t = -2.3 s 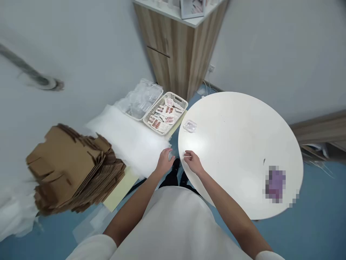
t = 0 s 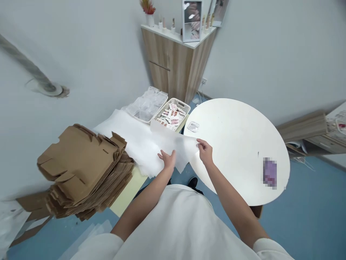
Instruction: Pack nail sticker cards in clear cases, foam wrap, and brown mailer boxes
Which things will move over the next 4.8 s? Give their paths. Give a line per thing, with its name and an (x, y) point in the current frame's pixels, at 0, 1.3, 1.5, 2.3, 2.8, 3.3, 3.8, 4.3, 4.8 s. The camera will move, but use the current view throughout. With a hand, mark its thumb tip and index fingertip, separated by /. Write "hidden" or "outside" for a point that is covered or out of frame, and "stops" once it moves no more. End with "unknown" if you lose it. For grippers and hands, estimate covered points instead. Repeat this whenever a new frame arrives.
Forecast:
small clear plastic case with nail stickers: (193, 127) (193, 127) (193, 127) (193, 127) (193, 127) (202, 132) (231, 164) (235, 171) (234, 172)
white foam wrap sheet: (174, 144) (228, 156) (226, 157) (229, 159) stops
left hand: (174, 151)/(161, 150) (216, 165)/(217, 156) (216, 170)/(217, 162) (215, 164)/(215, 155) (191, 130)/(188, 124) (197, 136)/(196, 131) (221, 166)/(222, 162) (220, 173)/(222, 168) (216, 179)/(216, 175)
right hand: (200, 145)/(197, 140) (234, 181)/(233, 173) (229, 178)/(229, 170) (223, 165)/(226, 159) (197, 134)/(199, 131) (202, 139)/(204, 135) (232, 176)/(232, 168) (233, 183)/(231, 173) (231, 184)/(229, 183)

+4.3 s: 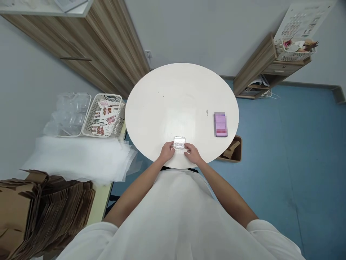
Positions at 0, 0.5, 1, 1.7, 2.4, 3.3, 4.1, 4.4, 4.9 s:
small clear plastic case with nail stickers: (180, 142) (175, 145) (175, 145) (175, 145) (172, 148) (169, 149) (171, 145) stops
white foam wrap sheet: (181, 131) (179, 131) (180, 133) (174, 133) (175, 134) (173, 139) stops
left hand: (172, 149)/(175, 143) (171, 156)/(171, 152) (167, 153)/(167, 154) (163, 148)/(164, 149) (170, 156)/(172, 151) (169, 148)/(171, 144) (164, 142)/(164, 137) (167, 149)/(171, 144) (167, 151)/(172, 147)
right hand: (186, 152)/(183, 144) (187, 153)/(186, 153) (186, 156)/(186, 155) (183, 150)/(184, 153) (178, 155)/(178, 151) (177, 147)/(178, 147) (183, 141)/(182, 139) (180, 147)/(180, 141) (182, 145)/(186, 141)

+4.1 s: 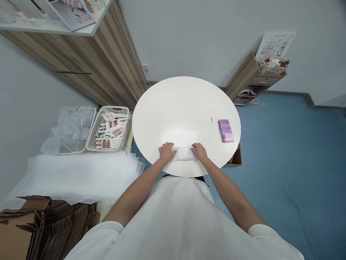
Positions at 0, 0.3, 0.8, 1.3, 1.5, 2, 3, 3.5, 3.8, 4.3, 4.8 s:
left hand: (175, 151)/(174, 146) (180, 158)/(183, 153) (179, 160)/(184, 155) (179, 160)/(184, 155) (179, 160)/(184, 155) (181, 158)/(186, 153) (179, 163)/(176, 153) unknown
right hand: (193, 148)/(192, 147) (192, 155)/(191, 149) (193, 153)/(196, 148) (192, 152)/(200, 146) (191, 152)/(196, 148) (196, 150)/(196, 150) (188, 157)/(186, 148) (187, 157)/(185, 149) (187, 156)/(185, 149) (189, 152)/(189, 148) (189, 156)/(185, 147)

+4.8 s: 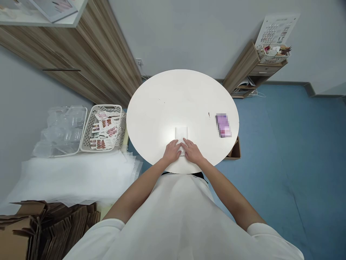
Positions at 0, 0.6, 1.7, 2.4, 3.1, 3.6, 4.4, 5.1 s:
white foam wrap sheet: (182, 142) (182, 150) (181, 146) (166, 137) (138, 123) stops
brown cardboard mailer box: (16, 238) (16, 238) (16, 238) (16, 238) (16, 238) (16, 238) (16, 238) outside
left hand: (180, 152)/(182, 145) (178, 160)/(179, 150) (177, 149)/(173, 146) (163, 146)/(161, 140) (134, 132)/(133, 126) (137, 136)/(133, 130) (131, 184)/(130, 175) outside
right hand: (187, 153)/(181, 144) (186, 160)/(182, 155) (189, 147)/(189, 144) (170, 143)/(171, 138) (139, 129)/(142, 125) (144, 132)/(147, 127) (139, 170)/(139, 167) outside

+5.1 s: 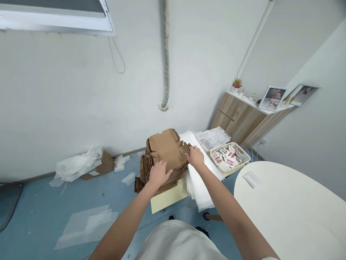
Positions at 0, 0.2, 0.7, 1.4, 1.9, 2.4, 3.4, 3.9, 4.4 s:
brown cardboard mailer box: (168, 149) (167, 149) (168, 146) (170, 147) (199, 160) (269, 210) (291, 249) stops
left hand: (172, 169)/(168, 163) (171, 169)/(167, 163) (174, 167)/(173, 163) (173, 166)/(177, 162) (200, 187)/(196, 169) (246, 218)/(238, 208) (265, 229)/(259, 212) (266, 244)/(277, 246) (275, 246)/(290, 234)
right hand: (187, 154)/(189, 150) (188, 152)/(187, 150) (189, 144)/(189, 145) (190, 149)/(192, 141) (221, 163)/(219, 158) (333, 255)/(321, 241) outside outside outside

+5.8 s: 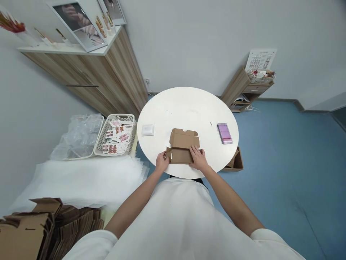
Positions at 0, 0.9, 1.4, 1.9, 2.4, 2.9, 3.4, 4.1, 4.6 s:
brown cardboard mailer box: (183, 147) (181, 148) (181, 149) (181, 149) (180, 149) (183, 147) (185, 148) (187, 146) (194, 139)
left hand: (168, 158)/(167, 152) (168, 156)/(168, 154) (168, 155)/(167, 156) (169, 155)/(167, 154) (175, 169)/(173, 147) (177, 168)/(174, 148) (180, 169)/(177, 149) (181, 161)/(176, 155) (189, 152)/(183, 147)

